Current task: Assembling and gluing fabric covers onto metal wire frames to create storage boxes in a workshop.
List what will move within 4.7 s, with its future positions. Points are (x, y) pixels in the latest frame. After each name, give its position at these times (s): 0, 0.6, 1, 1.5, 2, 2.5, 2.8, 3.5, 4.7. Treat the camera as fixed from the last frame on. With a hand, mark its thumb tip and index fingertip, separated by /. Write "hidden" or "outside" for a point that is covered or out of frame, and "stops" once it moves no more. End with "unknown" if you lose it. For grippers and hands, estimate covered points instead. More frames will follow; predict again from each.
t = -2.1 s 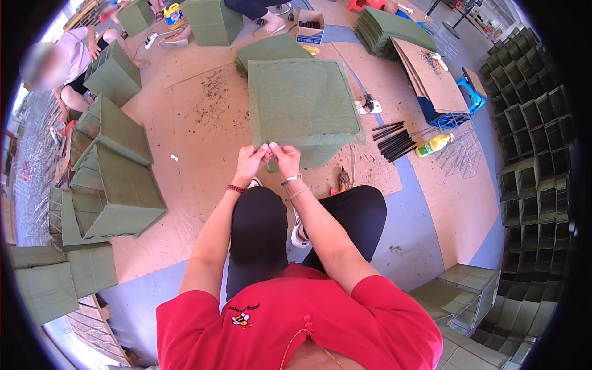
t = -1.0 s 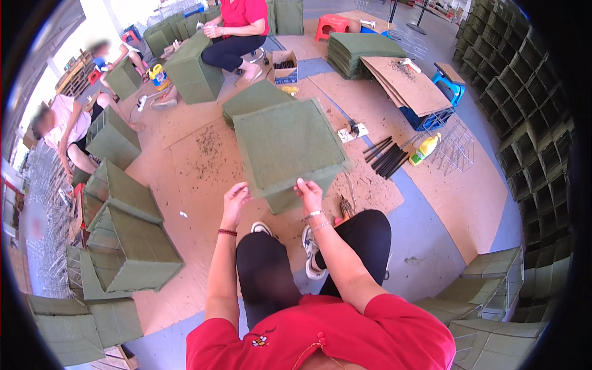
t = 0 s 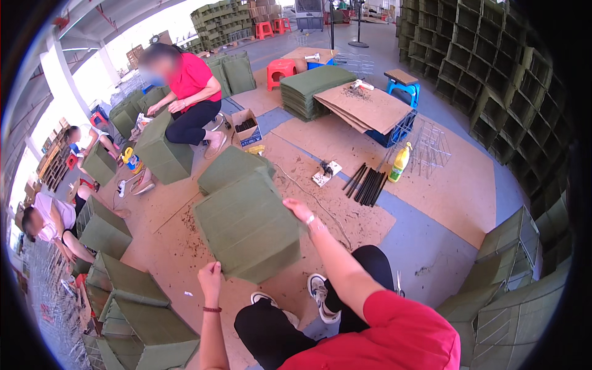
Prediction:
orange hot glue gun: (342, 256) (342, 256) (352, 258) (346, 250) (294, 174) (277, 172) (286, 175) (299, 191) (328, 213)
left hand: (218, 264)/(217, 267) (243, 266)/(234, 250) (242, 265)/(233, 248) (241, 267)/(226, 249) (262, 265)/(247, 245) (262, 265)/(247, 244) (262, 264)/(247, 244) (260, 263)/(246, 244) (260, 259)/(246, 242)
right hand: (282, 202)/(280, 204) (347, 251)/(350, 256) (342, 266)/(347, 266) (340, 264)/(347, 251) (303, 192)/(308, 179) (293, 187)/(299, 180) (302, 191)/(308, 182) (318, 204)/(320, 191) (343, 224)/(344, 212)

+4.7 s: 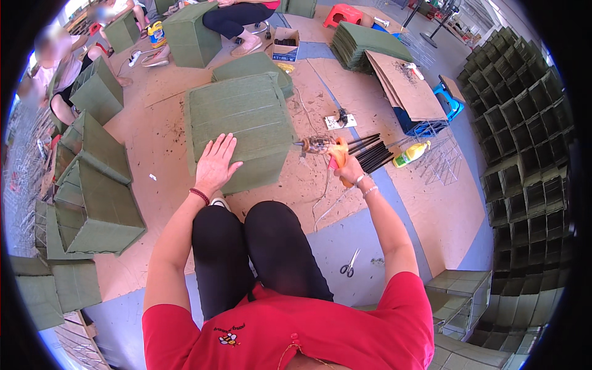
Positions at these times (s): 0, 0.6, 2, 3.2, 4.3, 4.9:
orange hot glue gun: (329, 149) (318, 125) (325, 151) (378, 131) (249, 202) (247, 203)
right hand: (335, 172)/(341, 161) (321, 150)/(329, 142) (325, 177)/(331, 166) (373, 153)/(371, 123) (236, 222)/(237, 212) (234, 222)/(234, 215)

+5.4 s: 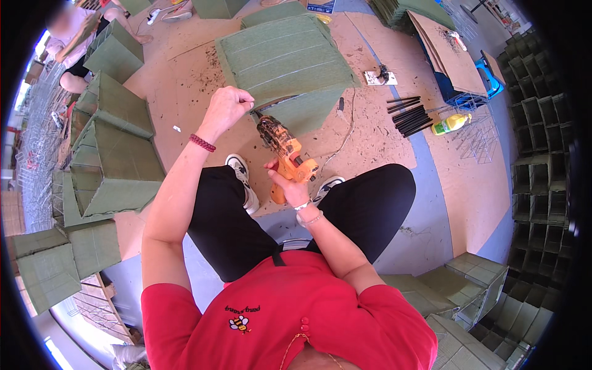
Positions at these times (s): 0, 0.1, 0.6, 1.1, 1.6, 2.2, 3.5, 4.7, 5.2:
orange hot glue gun: (287, 153) (288, 153) (294, 151) (296, 149) (303, 147) (309, 145) (313, 143) (323, 139) (327, 137)
right hand: (270, 173)/(271, 166) (271, 174)/(273, 166) (276, 171)/(278, 164) (279, 169)/(283, 162) (285, 166)/(289, 158) (291, 163)/(296, 155) (294, 161)/(299, 154) (304, 155)/(309, 148) (307, 152)/(313, 145)

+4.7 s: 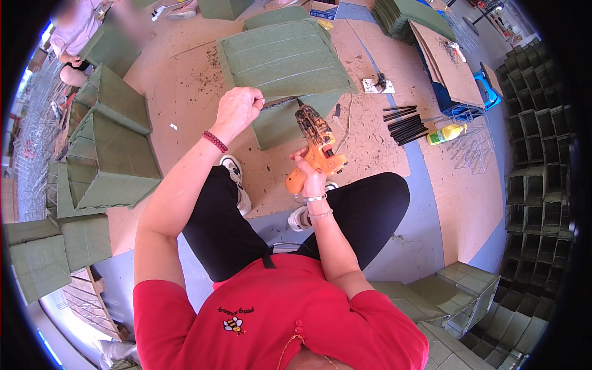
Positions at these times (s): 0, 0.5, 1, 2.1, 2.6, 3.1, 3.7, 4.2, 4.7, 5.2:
orange hot glue gun: (317, 143) (322, 142) (318, 143) (354, 119) (385, 113) (377, 125) (378, 125) (375, 127) stops
left hand: (259, 101)/(260, 100) (260, 100)/(260, 99) (269, 98)/(266, 99) (282, 92)/(281, 92) (293, 91)/(289, 91) (325, 84)/(322, 83) (329, 82)/(326, 81) unknown
right hand: (298, 158)/(303, 151) (301, 155)/(307, 149) (298, 157)/(305, 151) (337, 132)/(341, 124) (376, 119)/(373, 119) (370, 133)/(368, 131) (369, 132)/(367, 131) (367, 135)/(364, 133) stops

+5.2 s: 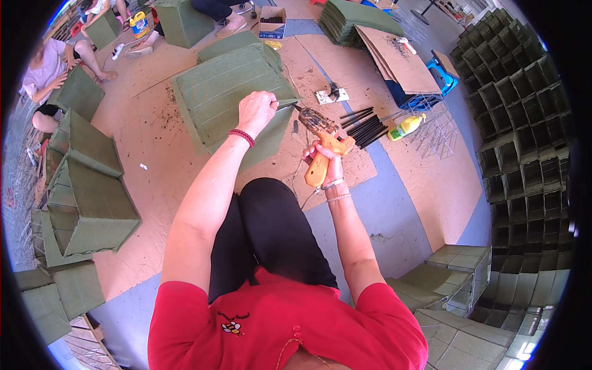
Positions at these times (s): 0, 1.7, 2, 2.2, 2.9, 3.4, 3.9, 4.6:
orange hot glue gun: (325, 138) (316, 142) (315, 143) (315, 142) (308, 145) (306, 146) (302, 147) (310, 144)
left hand: (275, 103)/(273, 103) (268, 105)/(267, 104) (267, 105)/(266, 104) (267, 106)/(266, 104) (259, 108)/(260, 106) stops
right hand: (319, 147)/(316, 145) (309, 151)/(307, 149) (309, 152)/(307, 152) (309, 151)/(306, 150) (301, 156)/(299, 155) (298, 157)/(296, 156) (294, 160)/(292, 157) (302, 155)/(301, 154)

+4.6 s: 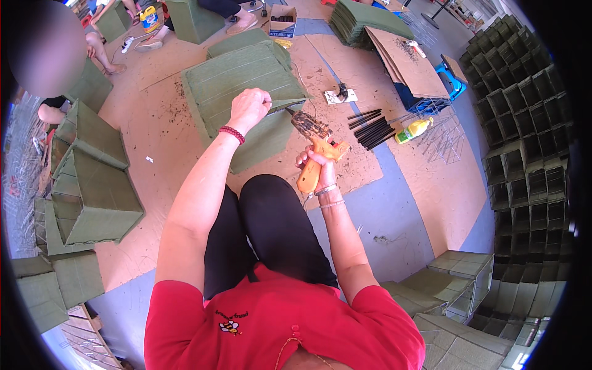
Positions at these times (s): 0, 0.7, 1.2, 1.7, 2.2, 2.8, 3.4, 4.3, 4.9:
orange hot glue gun: (318, 142) (324, 141) (319, 142) (313, 144) (312, 143) (310, 145) (304, 145) (284, 145) (337, 168)
left hand: (267, 105)/(268, 104) (267, 105)/(268, 103) (267, 105)/(268, 103) (268, 104)/(268, 103) (265, 106)/(266, 103) (260, 106)/(261, 104) (256, 107)/(257, 105) (246, 114)/(248, 111) (238, 121)/(241, 119)
right hand: (310, 153)/(309, 151) (317, 149)/(316, 147) (312, 152)/(310, 151) (305, 156)/(304, 154) (303, 157)/(302, 155) (302, 158)/(301, 156) (296, 160)/(295, 157) (279, 167)/(278, 163) (334, 176)/(333, 171)

